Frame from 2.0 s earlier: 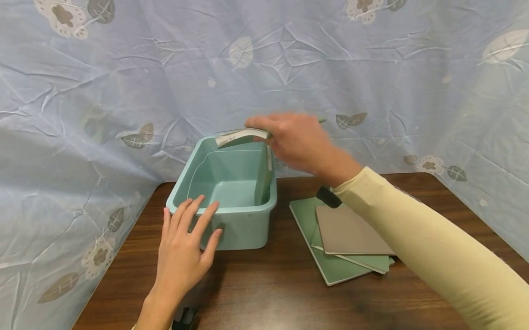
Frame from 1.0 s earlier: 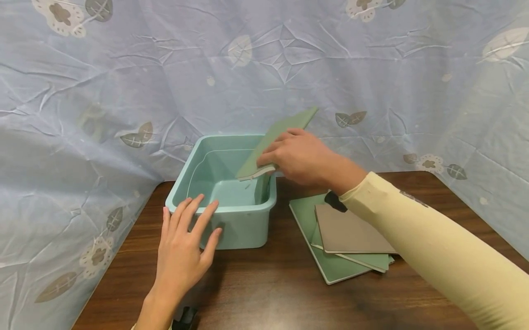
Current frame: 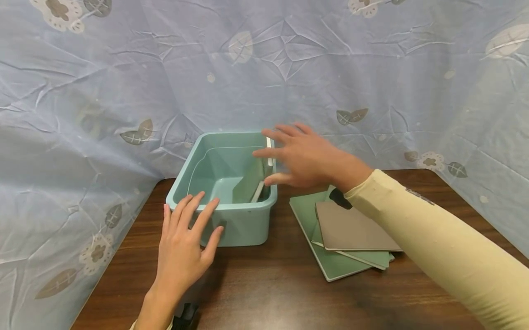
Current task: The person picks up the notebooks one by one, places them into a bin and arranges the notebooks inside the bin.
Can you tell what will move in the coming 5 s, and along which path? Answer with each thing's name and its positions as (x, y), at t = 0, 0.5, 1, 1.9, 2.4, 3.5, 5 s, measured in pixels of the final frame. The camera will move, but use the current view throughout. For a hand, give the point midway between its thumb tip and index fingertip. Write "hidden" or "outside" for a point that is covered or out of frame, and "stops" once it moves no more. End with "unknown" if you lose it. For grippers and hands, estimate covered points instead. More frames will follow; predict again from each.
right hand: (252, 170) (259, 165) (270, 163) (296, 163) unknown

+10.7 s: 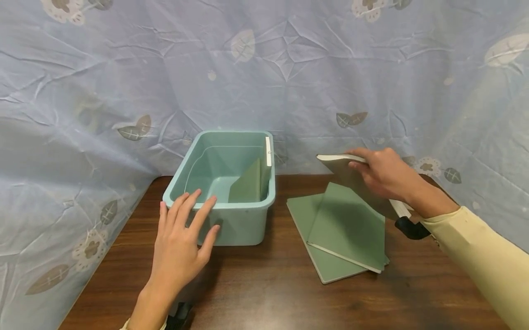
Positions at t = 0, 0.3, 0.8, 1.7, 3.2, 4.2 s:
brown notebook: (360, 184) (358, 179) (351, 170) (342, 160) (320, 136) (295, 132)
right hand: (335, 161) (336, 153) (332, 143) (325, 132) (302, 110) (272, 111)

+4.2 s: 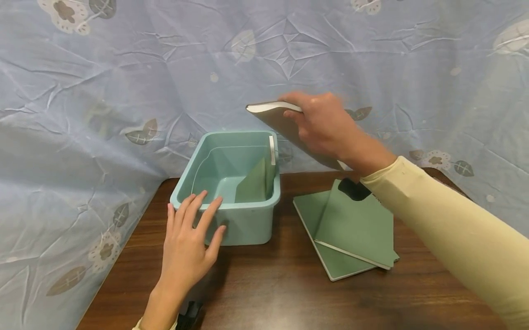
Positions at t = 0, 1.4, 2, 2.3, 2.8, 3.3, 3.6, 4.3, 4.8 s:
brown notebook: (296, 131) (269, 146) (237, 186) stops
right hand: (273, 111) (245, 174) (250, 167) (251, 167) (255, 172) (261, 168) (270, 169) (297, 176) (303, 181)

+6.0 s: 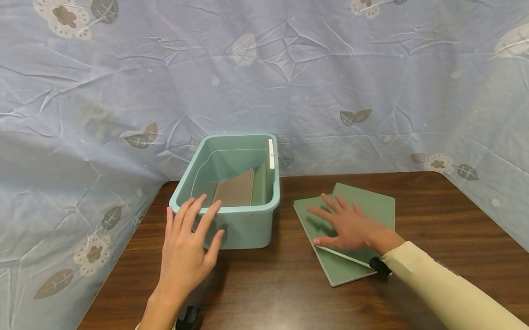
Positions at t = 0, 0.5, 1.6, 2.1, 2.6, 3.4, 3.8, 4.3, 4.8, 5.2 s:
large green notebook: (359, 226) (359, 226) (359, 226) (359, 226) (359, 226) (358, 227) (359, 227) (362, 224) (369, 212) (372, 196)
right hand: (301, 221) (302, 231) (303, 228) (304, 230) (305, 233) (311, 228) (313, 225) (320, 213) (336, 192) (350, 172)

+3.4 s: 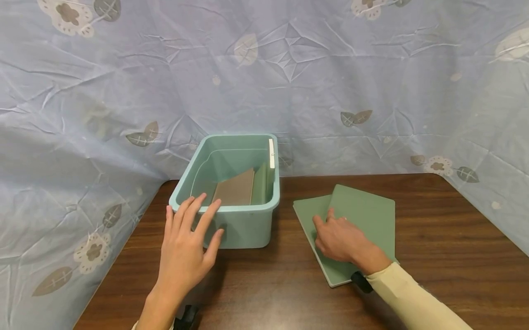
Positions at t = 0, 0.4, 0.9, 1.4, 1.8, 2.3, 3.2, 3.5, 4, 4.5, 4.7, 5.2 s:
large green notebook: (359, 227) (360, 227) (363, 224) (370, 215) (373, 199) (363, 191) (346, 158) (340, 149) (335, 141) (330, 131) (329, 129) (318, 121)
right hand: (311, 228) (313, 225) (320, 213) (336, 192) (350, 173) (350, 154) (341, 123) (336, 114) (333, 108) (334, 99) (332, 96) (322, 90)

